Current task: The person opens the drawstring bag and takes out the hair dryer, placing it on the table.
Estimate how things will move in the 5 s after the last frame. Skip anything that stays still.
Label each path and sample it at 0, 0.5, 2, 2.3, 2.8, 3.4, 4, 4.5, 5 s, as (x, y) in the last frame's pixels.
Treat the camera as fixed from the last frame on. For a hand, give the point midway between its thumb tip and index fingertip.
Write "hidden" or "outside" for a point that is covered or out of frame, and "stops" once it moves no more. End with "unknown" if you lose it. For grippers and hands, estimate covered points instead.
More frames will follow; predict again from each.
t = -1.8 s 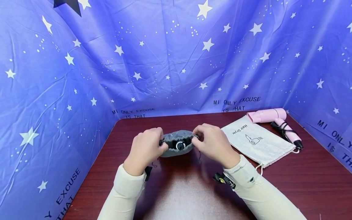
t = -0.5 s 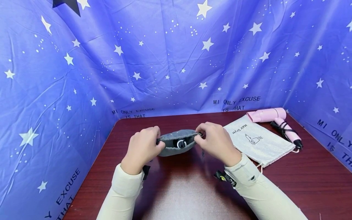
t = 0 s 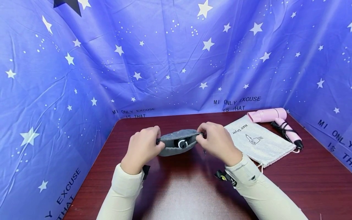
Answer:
gray drawstring bag: (178, 140) (178, 140) (179, 140) (179, 140) (180, 141) (181, 144) (180, 150) (180, 153) (180, 154)
white hair dryer with black cord: (183, 144) (183, 143) (185, 143) (185, 143) (186, 145) (189, 152) (192, 163) (193, 170) (194, 173)
left hand: (162, 143) (162, 142) (160, 145) (161, 144) (163, 145) (170, 153) (173, 161) (171, 170) (178, 166)
right hand: (204, 136) (205, 136) (207, 134) (208, 135) (208, 137) (209, 141) (210, 150) (210, 158) (206, 166)

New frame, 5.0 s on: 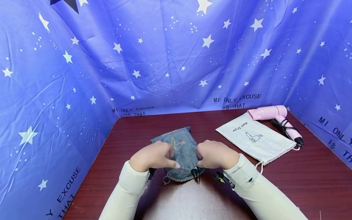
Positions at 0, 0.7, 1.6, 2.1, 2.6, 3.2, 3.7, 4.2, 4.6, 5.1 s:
white hair dryer with black cord: (194, 172) (195, 174) hidden hidden hidden hidden (197, 163) (199, 158) (201, 153) (202, 149)
left hand: (178, 164) (172, 136) (165, 139) (165, 140) (165, 139) (165, 138) (165, 139) (161, 140) (161, 143) (160, 145)
right hand: (206, 164) (202, 169) (197, 160) (198, 160) (201, 163) (203, 165) (201, 166) (201, 162) (199, 154) (200, 149)

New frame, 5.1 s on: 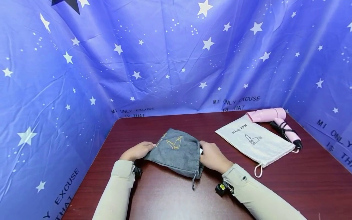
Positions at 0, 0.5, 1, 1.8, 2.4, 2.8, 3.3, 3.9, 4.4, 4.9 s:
right hand: (199, 151) (205, 152) (208, 154) (212, 152) (211, 150) (211, 150) (211, 149) (212, 150) (210, 152) (211, 155)

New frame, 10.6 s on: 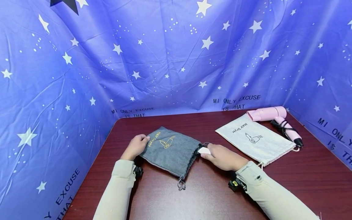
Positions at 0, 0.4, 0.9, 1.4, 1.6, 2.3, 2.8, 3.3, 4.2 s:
gray drawstring bag: (171, 152) (169, 151) (168, 151) (169, 151) (169, 150) (168, 152) (165, 151) (164, 151) (162, 150)
white hair dryer with black cord: (203, 151) (202, 150) (201, 149) (202, 150) (202, 150) (201, 151) (198, 151) (196, 151) (195, 149)
left hand: (151, 141) (150, 141) (149, 141) (152, 142) (153, 140) (152, 138) (150, 136) (148, 136) (145, 136)

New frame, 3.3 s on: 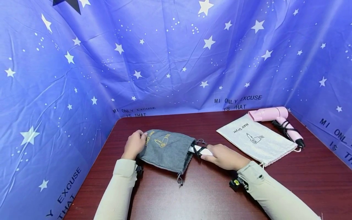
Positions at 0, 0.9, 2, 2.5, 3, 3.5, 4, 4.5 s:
white hair dryer with black cord: (197, 150) (196, 149) (195, 148) (193, 149) (191, 150) stops

